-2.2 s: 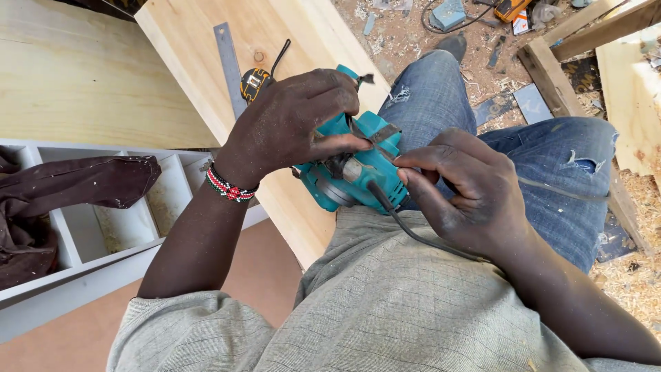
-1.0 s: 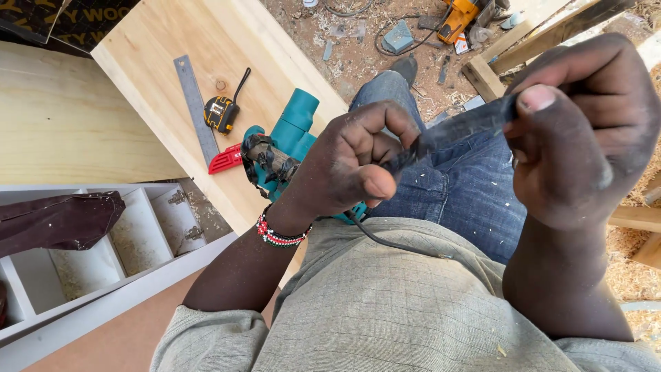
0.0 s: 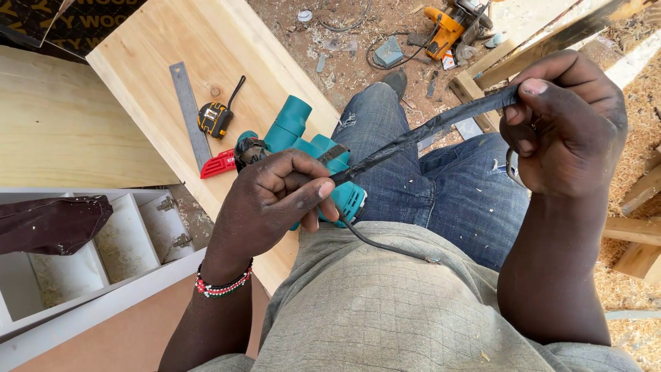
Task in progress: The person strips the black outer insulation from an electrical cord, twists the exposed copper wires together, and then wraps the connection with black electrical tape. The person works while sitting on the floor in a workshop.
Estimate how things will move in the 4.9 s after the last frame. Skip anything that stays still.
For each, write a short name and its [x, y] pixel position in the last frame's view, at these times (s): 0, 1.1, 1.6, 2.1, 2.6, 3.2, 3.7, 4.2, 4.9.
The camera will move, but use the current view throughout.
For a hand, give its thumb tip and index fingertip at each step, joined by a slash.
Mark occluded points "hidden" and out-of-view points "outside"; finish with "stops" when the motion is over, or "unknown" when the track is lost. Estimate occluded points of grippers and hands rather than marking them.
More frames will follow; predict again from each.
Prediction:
black tape strip: [429, 130] [328, 182] [310, 193] stops
short black planer power cord: [379, 246] [379, 246] [379, 246] [379, 246] [379, 246] [449, 223] [470, 183] [459, 153] [405, 154]
long black electrical cord: [510, 168] [510, 168] [510, 168] [510, 168] [510, 168] [521, 193] [464, 211] [519, 177] [472, 145]
left hand: [329, 185]/[326, 189] [263, 230]/[250, 211] [255, 229]/[254, 223] [266, 212]/[264, 213] [229, 213]/[228, 211] [436, 228]/[427, 226] [496, 192]/[499, 175] [480, 155]/[473, 148] [465, 140]/[460, 132]
right hand: [532, 85]/[524, 86] [404, 136]/[395, 131] [366, 162]/[369, 150] [352, 174]/[353, 168] [388, 158]/[370, 157] [451, 201]/[456, 174] [457, 212]/[464, 207] [525, 183]/[522, 178] [461, 155]/[467, 152]

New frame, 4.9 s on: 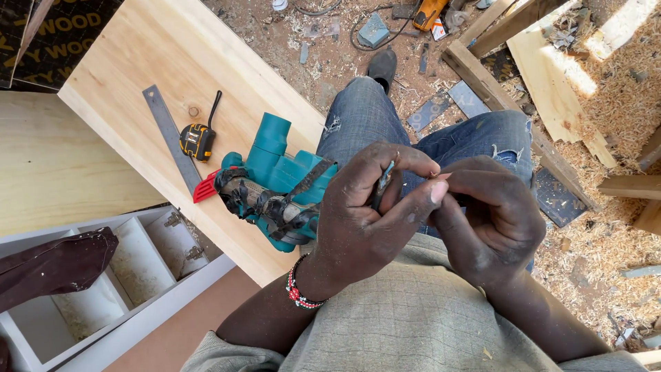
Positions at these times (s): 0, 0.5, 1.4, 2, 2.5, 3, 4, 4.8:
short black planer power cord: [379, 191] [372, 188] [373, 185] [334, 168] [420, 173] [424, 177] [409, 183] [414, 171]
long black electrical cord: [450, 178] [480, 184] [500, 197] [608, 171] [523, 172] [545, 195] [540, 215] [492, 199]
left hand: [437, 183]/[432, 172] [431, 180]/[425, 174] [427, 184]/[418, 188] [384, 157]/[374, 163] [425, 188]/[425, 162] [433, 195]/[423, 185] [426, 194]/[425, 173] [417, 175]/[419, 164]
right hand: [438, 190]/[446, 185] [465, 168]/[474, 159] [440, 188]/[449, 179] [516, 151]/[539, 152] [442, 176]/[460, 148] [445, 179]/[451, 176] [444, 182]/[453, 180] [463, 169]/[428, 164]

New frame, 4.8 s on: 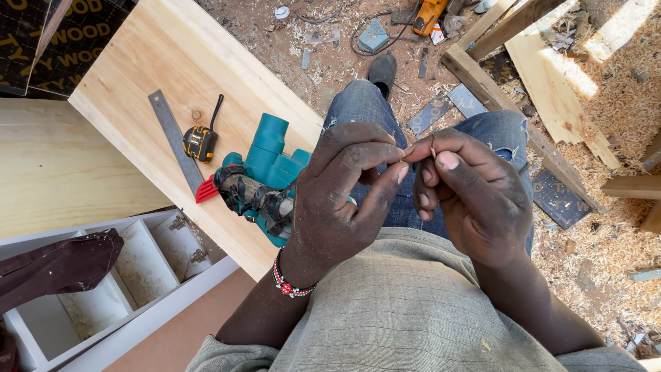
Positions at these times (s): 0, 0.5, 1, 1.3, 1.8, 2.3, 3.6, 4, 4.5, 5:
short black planer power cord: [401, 163] [396, 146] [381, 209] [382, 208] [380, 210] [380, 210] [387, 219] [387, 219] [388, 218] [393, 223]
long black electrical cord: [434, 160] [503, 182] [516, 183] [518, 183] [515, 185] [514, 185] [529, 178] stops
left hand: [397, 163]/[398, 152] [395, 161]/[395, 145] [313, 108]/[343, 77] [351, 104]/[328, 139] [350, 121]/[367, 111] [346, 135]/[378, 103] [406, 171]/[402, 159] [399, 169]/[401, 159] [401, 166]/[396, 161] [404, 172]/[405, 159]
right hand: [444, 158]/[413, 155] [395, 186]/[395, 186] [406, 182]/[410, 180] [408, 183]/[413, 183] [405, 183]/[409, 183] [405, 185]/[414, 184] [426, 169]/[424, 145] [420, 174]/[418, 163] [417, 176]/[415, 165] [415, 178]/[411, 172]

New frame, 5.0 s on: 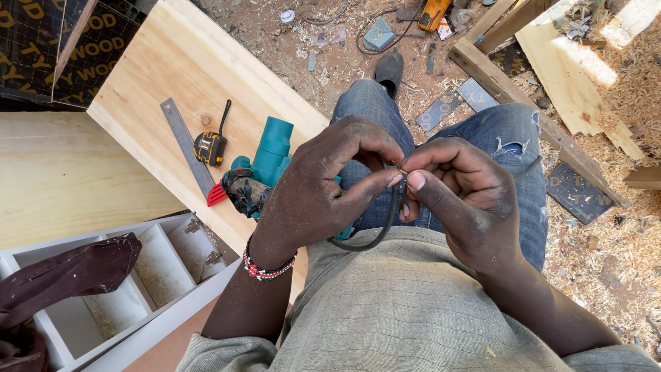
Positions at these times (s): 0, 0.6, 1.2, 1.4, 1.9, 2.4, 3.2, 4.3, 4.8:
short black planer power cord: [389, 221] [392, 221] [398, 226] [398, 229] [383, 240] [379, 241] [384, 225] [387, 228] [385, 239]
long black electrical cord: [527, 168] [529, 170] [529, 171] [527, 170] [521, 168] [515, 169] [506, 170] [510, 167] [517, 168]
left hand: [398, 170]/[399, 158] [401, 170]/[390, 173] [409, 196]/[418, 194] [400, 193]/[413, 196] [396, 195]/[394, 188] [384, 184]/[391, 177] [388, 189]/[385, 210] [385, 189]/[386, 212] [400, 201]/[399, 189]
right hand: [411, 176]/[408, 170] [413, 183]/[412, 172] [422, 179]/[393, 191] [426, 186]/[407, 185] [413, 193]/[406, 189] [412, 188]/[407, 189] [402, 200]/[411, 192] [408, 199]/[415, 190] [413, 197]/[413, 193]

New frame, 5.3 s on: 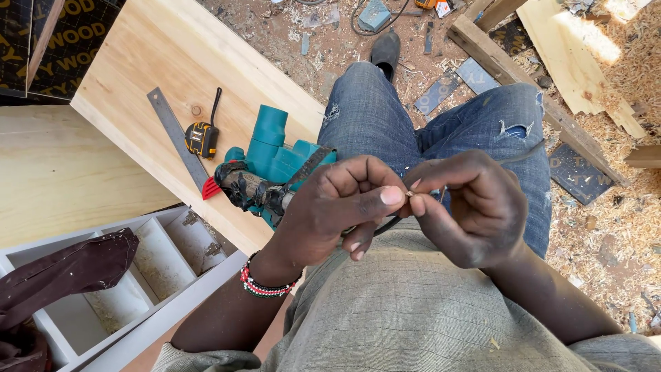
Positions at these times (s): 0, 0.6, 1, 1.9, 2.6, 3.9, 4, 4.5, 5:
short black planer power cord: [388, 225] [385, 236] [397, 209] [397, 222] [391, 236] [395, 232] [390, 230] [399, 232] [404, 234]
left hand: [395, 195]/[399, 201] [393, 188]/[403, 178] [396, 191]/[390, 208] [403, 202]/[392, 211] [397, 201]/[408, 185] [403, 203]/[390, 208] [403, 203]/[389, 212] [392, 205]/[395, 173] [391, 198]/[384, 206]
right hand: [416, 197]/[423, 187] [420, 186]/[418, 181] [410, 202]/[420, 192] [415, 211]/[424, 202] [420, 191]/[425, 186] [417, 201]/[418, 192] [418, 201]/[420, 193] [420, 187]/[422, 186] [412, 197]/[413, 193]

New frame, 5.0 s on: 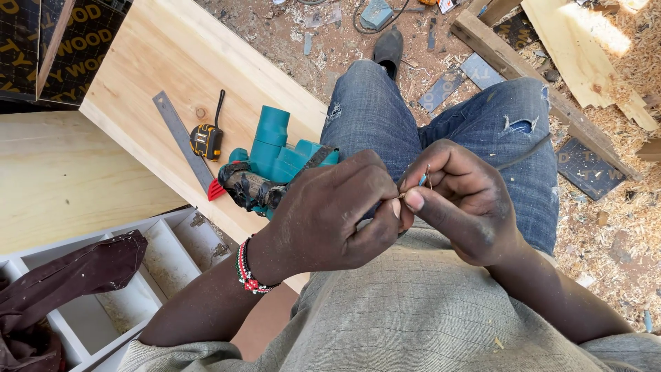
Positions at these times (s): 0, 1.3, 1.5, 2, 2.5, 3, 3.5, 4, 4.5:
short black planer power cord: [401, 231] [401, 213] [397, 214] [399, 211] [391, 256] [386, 218] [398, 213] [413, 179] [387, 166]
long black electrical cord: [523, 158] [522, 157] [510, 157] [524, 160] [521, 164] [495, 161] [528, 159] [457, 178] [425, 143]
left hand: [386, 195]/[379, 204] [388, 200]/[385, 210] [394, 204]/[387, 228] [396, 225]/[388, 196] [412, 221]/[375, 221] [383, 207]/[379, 232] [379, 186]/[374, 196] [404, 183]/[403, 196] [399, 183]/[396, 187]
right hand: [408, 194]/[409, 190] [414, 205]/[413, 197] [413, 219]/[412, 209] [417, 203]/[416, 199] [404, 207]/[402, 207] [405, 220]/[399, 210] [417, 197]/[415, 187] [449, 166]/[496, 134] [426, 176]/[416, 159]

